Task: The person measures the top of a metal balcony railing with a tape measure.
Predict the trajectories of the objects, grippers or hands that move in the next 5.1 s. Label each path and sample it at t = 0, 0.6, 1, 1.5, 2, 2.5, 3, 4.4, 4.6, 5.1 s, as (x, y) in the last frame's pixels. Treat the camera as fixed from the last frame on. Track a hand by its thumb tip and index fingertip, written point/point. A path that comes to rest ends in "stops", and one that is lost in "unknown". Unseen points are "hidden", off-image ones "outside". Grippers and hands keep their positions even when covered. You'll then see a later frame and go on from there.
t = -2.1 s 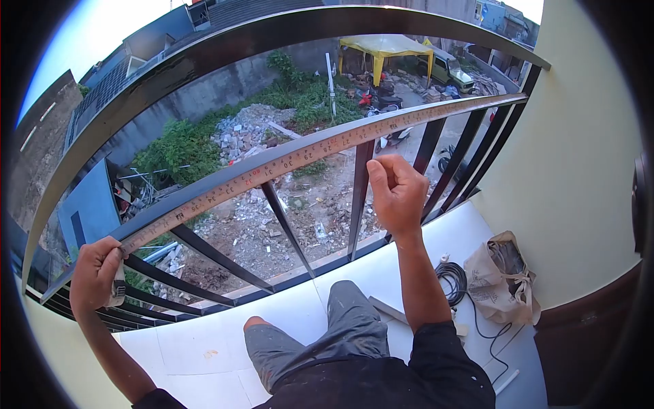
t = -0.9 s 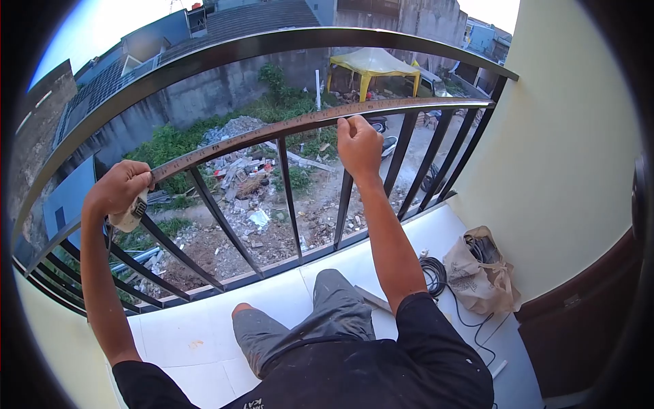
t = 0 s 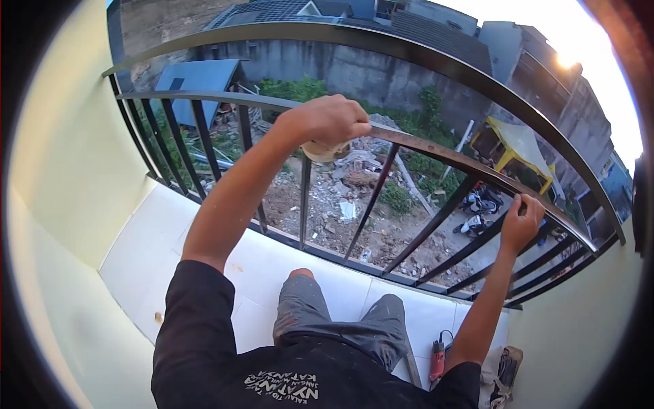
white tape measure: (325, 148) (325, 154) (327, 190) (333, 175) (334, 154) (327, 141) (171, 112) (240, 333) (252, 346) (244, 343)
left hand: (367, 129)/(357, 129) (365, 134)/(358, 133) (364, 161)/(353, 162) (366, 142)/(344, 141) (362, 116)/(339, 115) (344, 99)/(324, 100) (133, 99)/(141, 88) (235, 317)/(239, 311) (257, 330)/(261, 330) (263, 334)/(256, 334)
right hand: (520, 197)/(523, 198) (520, 196)/(523, 194) (520, 195)/(523, 194) (520, 197)/(523, 196) (519, 197)/(522, 196) (520, 197)/(522, 196) (518, 196)/(522, 195) (530, 206)/(535, 200) stops

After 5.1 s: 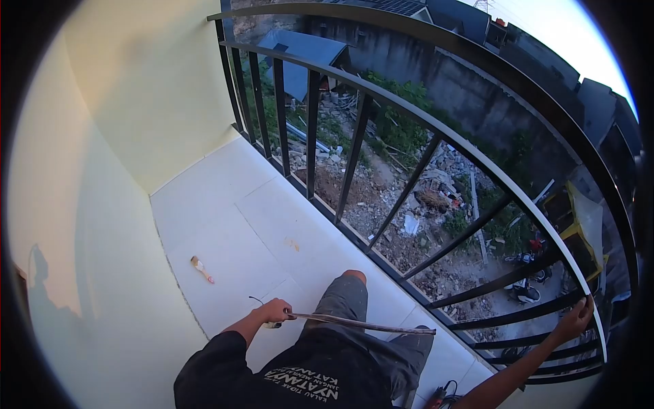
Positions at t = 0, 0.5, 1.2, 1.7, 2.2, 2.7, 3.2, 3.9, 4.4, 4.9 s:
left hand: (296, 319)/(288, 317) (284, 310)/(279, 314) (311, 241)/(303, 233) (376, 270)/(373, 261) (373, 281)/(371, 272) (374, 289)/(372, 280) (332, 200)/(324, 189) (316, 65)/(306, 76) (315, 65)/(262, 84) (313, 66)/(313, 78)
right hand: (585, 300)/(591, 295) (585, 300)/(590, 295) (583, 302)/(590, 300) (582, 301)/(582, 322) (582, 302)/(578, 349) (582, 301)/(579, 349) (583, 306)/(580, 302) (582, 302)/(573, 291) stops

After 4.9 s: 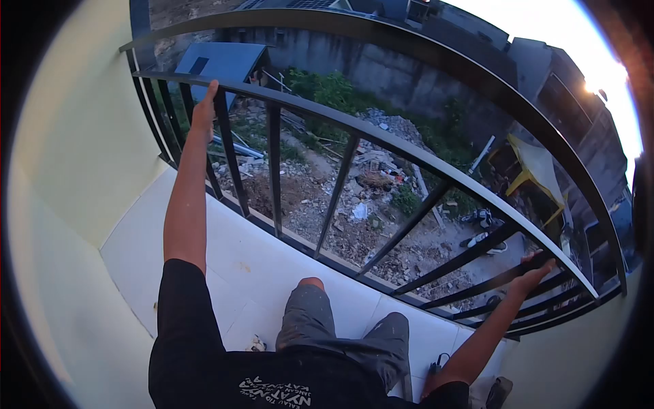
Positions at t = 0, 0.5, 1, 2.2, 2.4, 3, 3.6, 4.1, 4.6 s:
left hand: (216, 84)/(220, 95) (208, 81)/(220, 86) (207, 81)/(221, 86) (215, 96)/(213, 78) (218, 102)/(213, 71) (212, 103)/(210, 72) (208, 100)/(209, 73) (204, 99)/(205, 74) (206, 101)/(204, 76)
right hand: (553, 260)/(539, 254) (552, 260)/(537, 254) (552, 260)/(536, 255) (552, 261)/(559, 253) (548, 262)/(560, 254) (557, 262)/(562, 256) (563, 262)/(560, 262) (559, 253)/(557, 254) (558, 253)/(558, 254)

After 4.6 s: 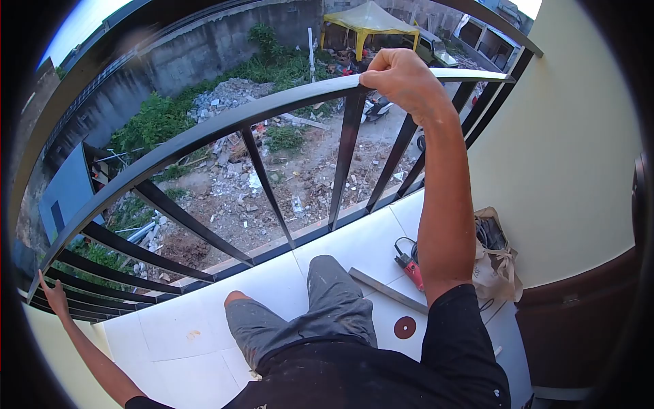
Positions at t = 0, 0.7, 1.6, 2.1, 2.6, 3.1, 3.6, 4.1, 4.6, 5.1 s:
left hand: (53, 279)/(38, 268) (53, 286)/(39, 272) (40, 270)/(40, 272) (133, 329)/(137, 331) (267, 322)/(260, 317) outside (397, 366)/(416, 364) (262, 354)/(265, 355) (291, 335)/(290, 332) (282, 304)/(281, 298)
right hand: (365, 79)/(372, 79) (405, 74)/(403, 71) (329, 53)/(339, 57) (395, 215)/(389, 210) (370, 344)/(372, 340) (367, 331)/(370, 328) (378, 339)/(384, 331) (376, 335)/(384, 325) (372, 330)/(380, 323) (371, 336)/(381, 324)

